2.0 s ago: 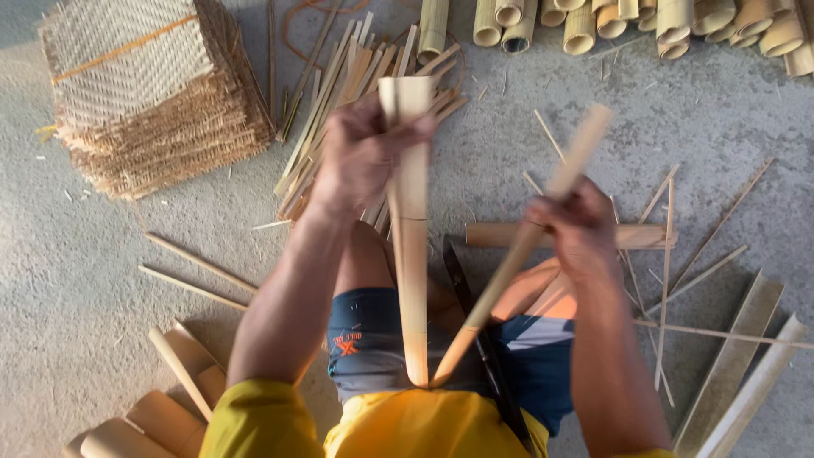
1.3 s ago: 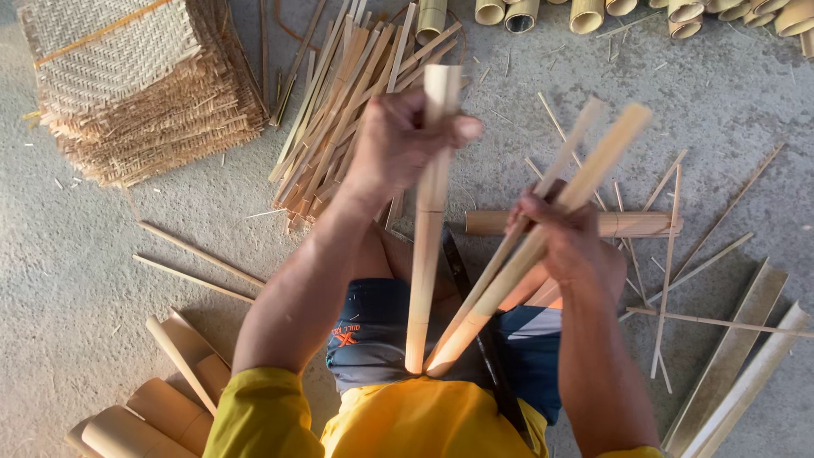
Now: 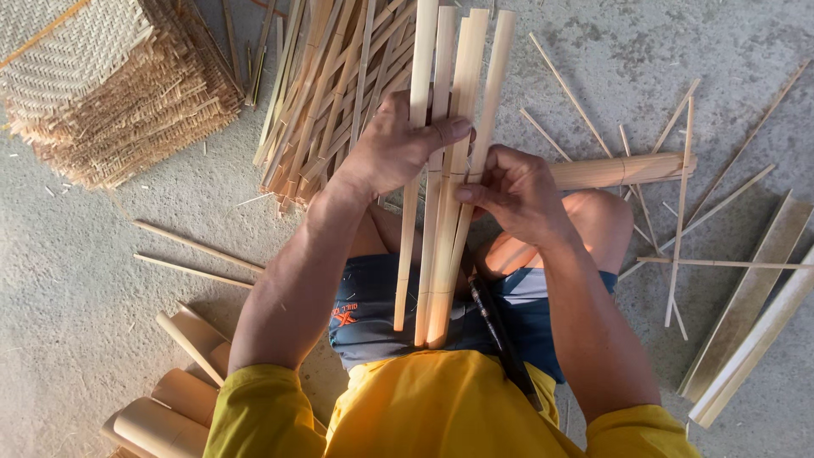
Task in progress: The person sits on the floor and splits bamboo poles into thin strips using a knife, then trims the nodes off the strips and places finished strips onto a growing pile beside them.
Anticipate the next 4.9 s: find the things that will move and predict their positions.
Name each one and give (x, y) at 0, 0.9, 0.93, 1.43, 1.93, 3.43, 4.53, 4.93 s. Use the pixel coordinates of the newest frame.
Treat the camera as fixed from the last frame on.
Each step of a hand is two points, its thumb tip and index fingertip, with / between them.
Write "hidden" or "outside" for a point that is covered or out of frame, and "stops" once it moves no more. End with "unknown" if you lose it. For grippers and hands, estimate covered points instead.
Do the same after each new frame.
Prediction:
bamboo section split into strips: (448, 178) (410, 184) (413, 189) (348, 127) hidden hidden hidden hidden
scored bamboo section: (591, 173) (591, 173) (591, 173) (591, 173) (591, 173) (453, 203) (465, 202) (508, 236)
left hand: (463, 129)/(459, 121) (395, 78)/(396, 85) (404, 91)/(404, 103) (370, 108)/(372, 103) (471, 142)/(453, 120) (503, 111)/(497, 71) (455, 80)/(455, 95) (402, 71)/(406, 89)
right hand: (461, 191)/(467, 181) (448, 213)/(450, 179) (440, 227)/(438, 191) (457, 241)/(452, 220) (510, 257)/(500, 252) (498, 143)/(487, 124) (482, 179)/(482, 147) (517, 171)/(525, 156)

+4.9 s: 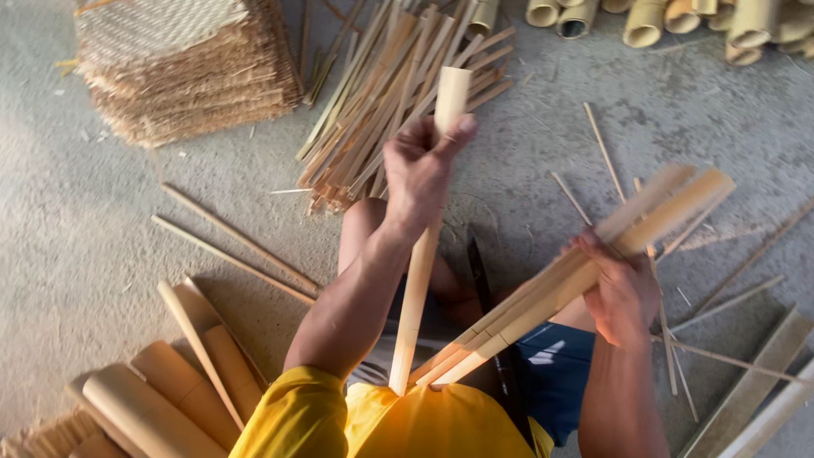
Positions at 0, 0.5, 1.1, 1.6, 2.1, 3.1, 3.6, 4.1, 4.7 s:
scored bamboo section: (547, 290) (561, 273) (544, 247) (460, 212) (423, 185) (460, 234) (369, 93) hidden hidden
left hand: (495, 118)/(487, 133) (476, 135)/(482, 143) (508, 186)/(502, 166) (500, 154)/(497, 159) (456, 152)/(462, 167) (449, 280)/(448, 277) (377, 114)/(372, 114) (364, 133)/(335, 94) (336, 173)/(339, 171)
right hand: (568, 231)/(576, 219) (574, 239)/(592, 220) (531, 232)/(542, 213) (523, 220)/(513, 232) (555, 243)/(541, 259) (456, 236)/(453, 221) (504, 281)/(496, 275) (486, 298)/(495, 282) (482, 313)/(491, 279)

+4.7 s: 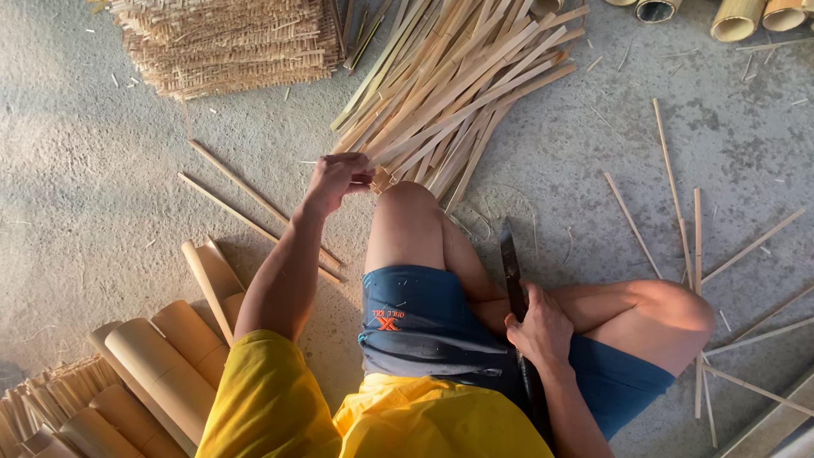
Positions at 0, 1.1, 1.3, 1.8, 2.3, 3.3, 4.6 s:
large black-handled knife: (521, 324) (517, 281) (522, 282) (531, 300) (624, 352) outside outside
wide half-round bamboo piece: (226, 286) (221, 319) (237, 296) (246, 154) (513, 158) (600, 228) (495, 312)
narrow rounded bamboo piece: (210, 296) (210, 296) (230, 364) (363, 320) stops
left hand: (375, 153)/(378, 149) (261, 313)/(196, 320) (275, 289)/(222, 285) (248, 115)/(205, 58) (467, 70)/(530, 67) (602, 247)/(650, 229) (509, 238)/(517, 212)
right hand: (510, 316)/(524, 282) (545, 300)/(541, 289) (547, 302)/(544, 290) (541, 295)/(540, 292) (575, 316)/(566, 298) (621, 207)/(623, 197) outside

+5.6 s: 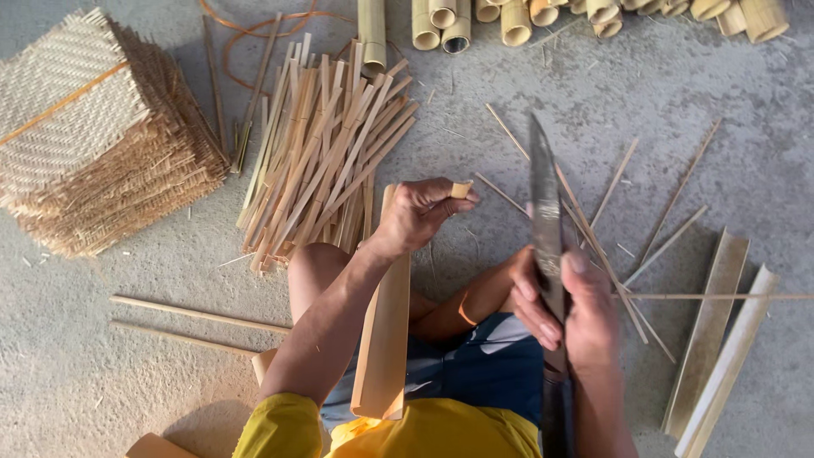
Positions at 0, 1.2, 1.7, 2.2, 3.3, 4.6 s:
large black-handled knife: (551, 286) (510, 279) (492, 304) (495, 303) (585, 312) (533, 317)
wide half-round bamboo piece: (384, 312) (384, 312) (384, 312) (384, 312) (384, 312) (352, 205)
single thin bamboo strip: (460, 191) (471, 214) (483, 168) (535, 108) hidden hidden
left hand: (467, 205)/(475, 194) (476, 228)/(482, 211) (499, 155)/(505, 133) (483, 190)/(482, 184) (358, 412)/(391, 369) (340, 237)/(324, 204)
right hand: (580, 259)/(532, 218) (501, 240)/(479, 231) (471, 222)/(455, 230) (480, 230)/(469, 257) (596, 267)/(564, 259) (518, 287)/(513, 289)

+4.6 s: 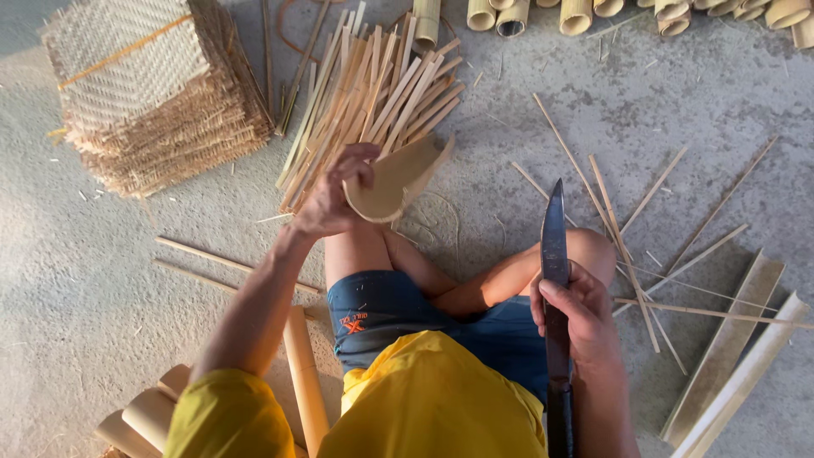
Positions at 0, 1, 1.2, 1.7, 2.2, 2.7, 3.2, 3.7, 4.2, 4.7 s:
large black-handled knife: (556, 312) (492, 269) (493, 269) (500, 265) (498, 272) (492, 277) (496, 279) (499, 281) (493, 279) (485, 284)
wide half-round bamboo piece: (394, 182) (442, 155) (445, 153) (448, 144) (443, 149) (443, 164) (447, 167) (450, 164) (444, 175) (449, 182)
left hand: (378, 212)/(368, 178) (463, 201)/(460, 180) (463, 201)/(466, 180) (466, 204)/(467, 186) (452, 195)/(453, 181) (460, 210)/(463, 192) (461, 211)/(467, 194) (462, 212)/(465, 198) (453, 213)/(451, 197) (453, 220)/(456, 205)
right hand: (546, 281)/(540, 283) (465, 241)/(482, 169) (463, 240)/(483, 169) (468, 243)/(488, 167) (467, 236)/(481, 172) (464, 257)/(497, 177) (466, 257)/(499, 180) (472, 255)/(497, 181) (469, 257)/(497, 175) (461, 264)/(498, 180)

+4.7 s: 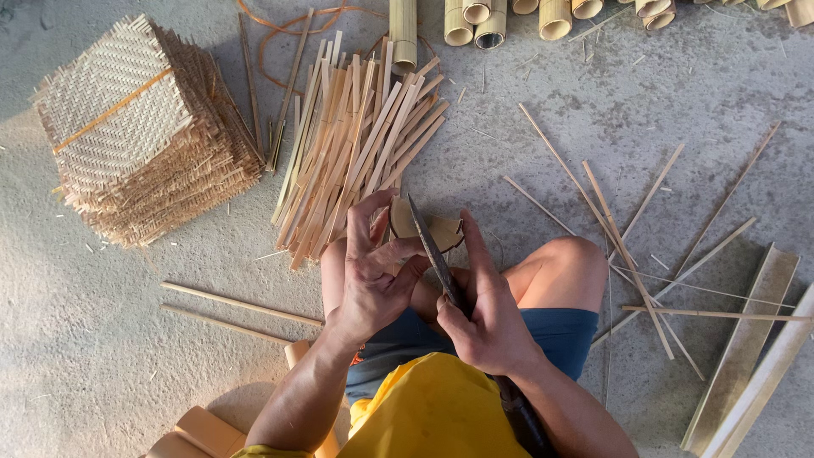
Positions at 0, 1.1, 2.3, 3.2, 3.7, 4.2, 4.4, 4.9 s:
large black-handled knife: (471, 324) (486, 317) (491, 320) (481, 322) (480, 314) (470, 320) (470, 320) (471, 334)
wide half-round bamboo piece: (422, 226) (442, 221) (447, 217) (446, 223) (443, 218) (437, 218) (437, 218) (438, 226)
left hand: (433, 259)/(433, 248) (449, 253)/(448, 242) (441, 251)/(443, 235) (442, 258)/(443, 244) (432, 254)/(432, 241) (430, 257)/(430, 244) (429, 257)/(428, 245) (437, 263)/(434, 257)
right hand: (444, 305)/(474, 216) (463, 296)/(494, 211) (464, 292)/(483, 207) (451, 296)/(484, 210) (453, 283)/(471, 203) (445, 298)/(475, 210) (444, 297)/(474, 211) (444, 307)/(476, 207)

